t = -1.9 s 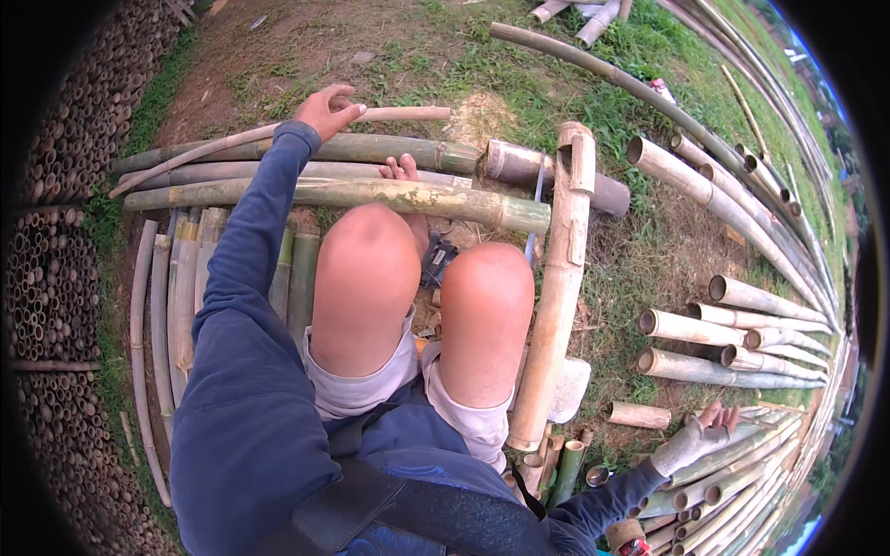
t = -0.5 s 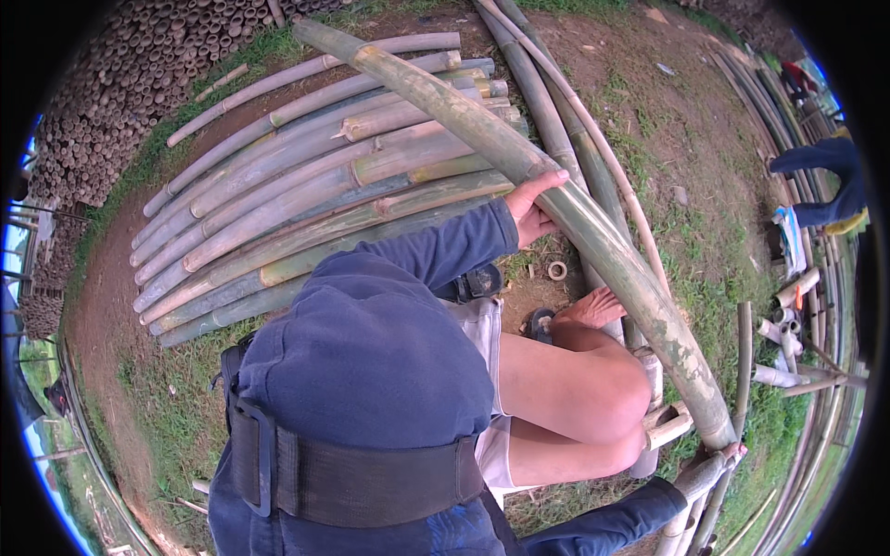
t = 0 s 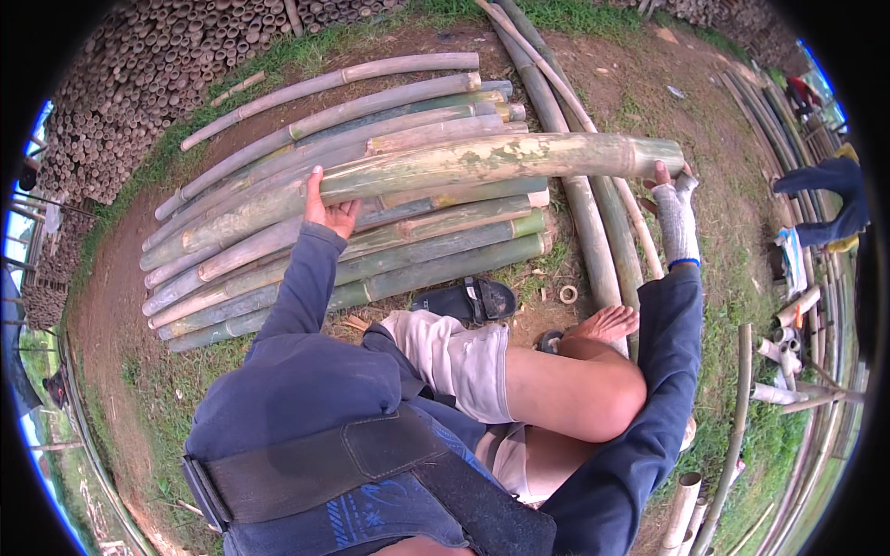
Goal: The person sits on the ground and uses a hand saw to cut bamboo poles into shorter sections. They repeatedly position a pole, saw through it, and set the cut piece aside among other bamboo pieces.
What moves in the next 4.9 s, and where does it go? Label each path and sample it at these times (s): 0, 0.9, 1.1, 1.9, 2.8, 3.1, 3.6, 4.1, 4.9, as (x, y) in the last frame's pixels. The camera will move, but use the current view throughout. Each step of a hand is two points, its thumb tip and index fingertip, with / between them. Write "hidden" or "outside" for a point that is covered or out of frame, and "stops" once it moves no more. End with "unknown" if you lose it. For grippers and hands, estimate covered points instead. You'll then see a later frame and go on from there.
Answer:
mottled yellow-green bamboo section: (389, 174) (409, 144) (411, 142) (530, 134) stops
thick grey-green bamboo pole: (574, 188) (574, 188) (574, 188) (574, 188) (641, 288) (617, 297) (620, 320) (680, 462) (650, 464)
left hand: (316, 168)/(334, 174) (377, 150)/(363, 140) (376, 147)/(364, 139) (360, 138)/(349, 129) (559, 220)/(617, 217) (565, 258)/(611, 267) (574, 254)/(611, 258) (624, 383)/(670, 383) (581, 269)/(617, 275)
right hand: (656, 164)/(677, 161) (611, 263)/(621, 253) (644, 294)/(654, 284) (636, 362)/(633, 367) (657, 451)/(655, 450) (676, 521)/(682, 513) (571, 371)/(573, 363) (651, 418)/(651, 403) (642, 543)/(631, 536)

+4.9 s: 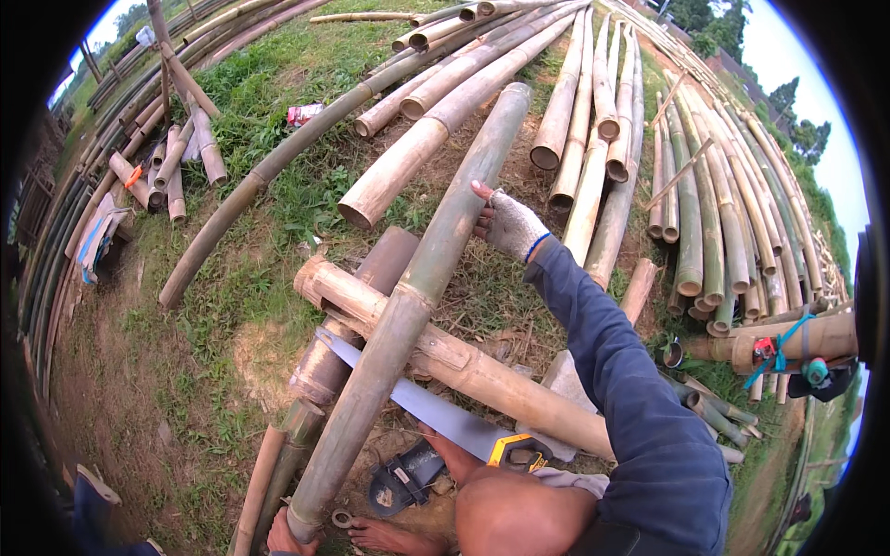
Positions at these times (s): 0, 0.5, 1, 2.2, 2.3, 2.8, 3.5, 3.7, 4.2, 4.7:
thick grey-green bamboo pole: (394, 334) (403, 310) (440, 266) (432, 258) stops
thin tan split bamboo strip: (257, 493) (257, 493) (257, 493) (246, 544) (245, 539) (194, 518) hidden (63, 395) (468, 234) (428, 279)
left hand: (319, 540)/(284, 508) (329, 489)/(295, 445) (328, 542)/(270, 477) (240, 530)/(245, 542) (229, 541)/(247, 548) (182, 551)/(183, 550) unknown
right hand: (475, 189)/(471, 199) (447, 245)/(430, 254) (474, 158)/(485, 169) (424, 255)/(420, 224) (338, 349)/(317, 313) (272, 518)/(215, 515) outside/(286, 541) (358, 488)/(251, 410) (433, 230)/(423, 234) (461, 171)/(461, 174)

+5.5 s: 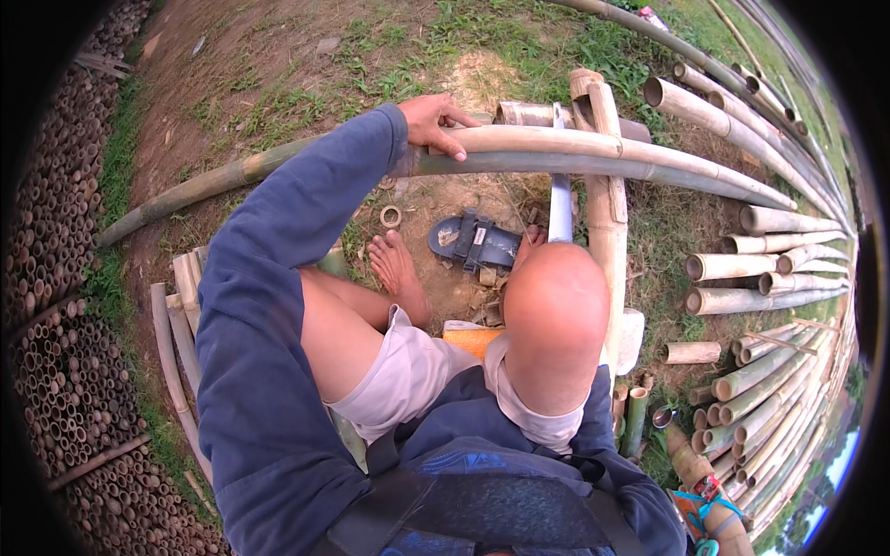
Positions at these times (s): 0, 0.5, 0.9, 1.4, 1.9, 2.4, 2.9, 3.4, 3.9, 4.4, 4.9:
thick grey-green bamboo pole: (626, 170) (628, 174) (642, 177) (660, 169) (689, 180) stops
thin tan split bamboo strip: (626, 149) (652, 149) (683, 159) (705, 157) (717, 173) (710, 174) (705, 174) (706, 172) (704, 170) (703, 166) (712, 169)
hand saw with yellow-black handle: (560, 222) (560, 222) (560, 222) (560, 222) (545, 248) (563, 261) (606, 374) (585, 287) (574, 260) (578, 222) (576, 208)
left hand: (463, 161)/(475, 128) (437, 157)/(433, 130) (421, 160)/(414, 138) (548, 139)/(542, 115) (553, 149)/(551, 131) (548, 143)/(542, 122) (556, 146)/(551, 122) (590, 151)/(600, 128) (561, 147)/(564, 120) (575, 142)/(580, 124) (572, 141)/(575, 124)
right hand: (574, 296)/(569, 283) (561, 148)/(536, 140) (570, 154)/(561, 139) (647, 147)/(635, 157) (532, 318)/(546, 301) (555, 323)/(549, 311) (622, 487)/(639, 455) (574, 362)/(592, 347) (572, 338)/(585, 328) (576, 313)/(591, 302) (577, 311)/(592, 297)

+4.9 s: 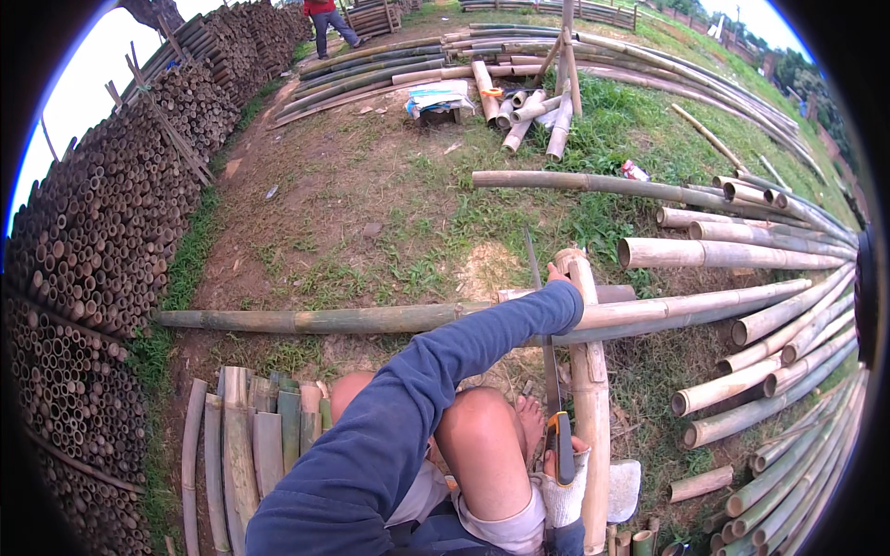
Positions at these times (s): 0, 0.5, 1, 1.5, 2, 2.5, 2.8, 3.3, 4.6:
thick grey-green bamboo pole: (667, 324) (667, 324) (667, 324) (667, 324) (656, 320) (697, 327) (697, 327) (697, 327) (636, 317)
thin tan split bamboo strip: (681, 304) (692, 304) (713, 330) (705, 359) (705, 359) (730, 345) (728, 344) (697, 372) (697, 372)
hand saw with yellow-black handle: (551, 375) (548, 379) (537, 338) (553, 373) (569, 376) (571, 410) (567, 368) (585, 354) (555, 420)
left hand: (559, 317)/(562, 301) (571, 316)/(573, 301) (630, 364)/(637, 339) (503, 249)/(501, 253) (516, 292)/(511, 290) (643, 402)/(634, 372) (633, 396)/(634, 361) (668, 349)/(668, 330) (510, 297)/(508, 304)
right hand: (550, 460)/(565, 448) (553, 436)/(566, 422) (548, 436)/(564, 419) (554, 431)/(570, 411) (547, 435)/(568, 415) (535, 436)/(552, 416) (528, 442)/(547, 418) (559, 432)/(579, 414) (546, 507)/(565, 484)

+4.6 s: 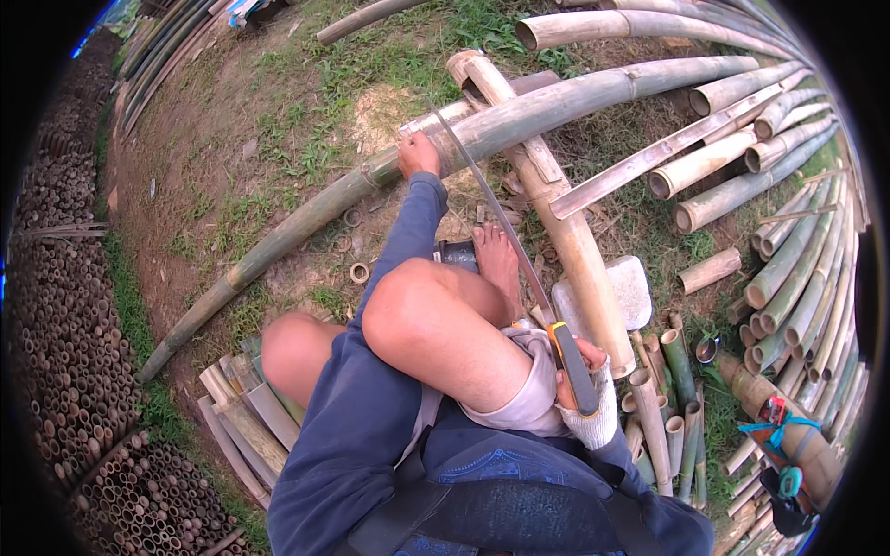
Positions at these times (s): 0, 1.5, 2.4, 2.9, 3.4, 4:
thick grey-green bamboo pole: (570, 99) (572, 91) (583, 103) (594, 105) (601, 109) (558, 127)
hand saw with yellow-black handle: (517, 250) (497, 192) (521, 234) (492, 173) (477, 147) (503, 186)
left hand: (414, 131)/(417, 138) (427, 129)/(437, 142) (454, 177)/(435, 139) (448, 176)/(433, 139) (449, 177)/(431, 141) (449, 198)/(431, 176)
right hand: (556, 351)/(565, 319) (535, 288)/(551, 247) (556, 333)/(571, 294) (526, 266)/(538, 229) (511, 236)/(518, 203) (534, 251)/(541, 220)

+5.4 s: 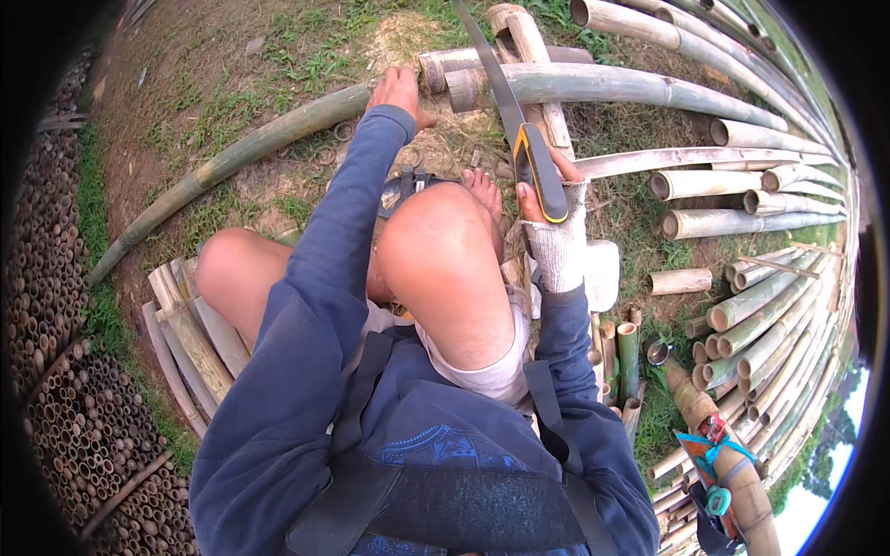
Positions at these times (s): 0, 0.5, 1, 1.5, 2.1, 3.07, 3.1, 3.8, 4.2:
thick grey-green bamboo pole: (612, 85) (640, 85) (676, 116) (668, 116) (669, 108) (666, 116) (667, 113) (653, 86) (659, 103)
hand saw with yellow-black handle: (506, 100) (525, 195) (512, 145) (508, 112) (519, 173) (505, 126) (508, 147) (521, 217) (507, 132)
left hand: (437, 127)/(414, 82) (461, 116)/(454, 77) (453, 107)/(450, 72) (455, 110)/(450, 73) (456, 112)/(447, 71) stops
right hand: (521, 185)/(550, 153) (536, 305)/(560, 277) (522, 250)/(539, 221) (516, 211)/(535, 182) (525, 258)/(539, 230) (517, 222)/(534, 188) (520, 249)/(538, 215) (540, 329)/(556, 301) (517, 237)/(531, 208)

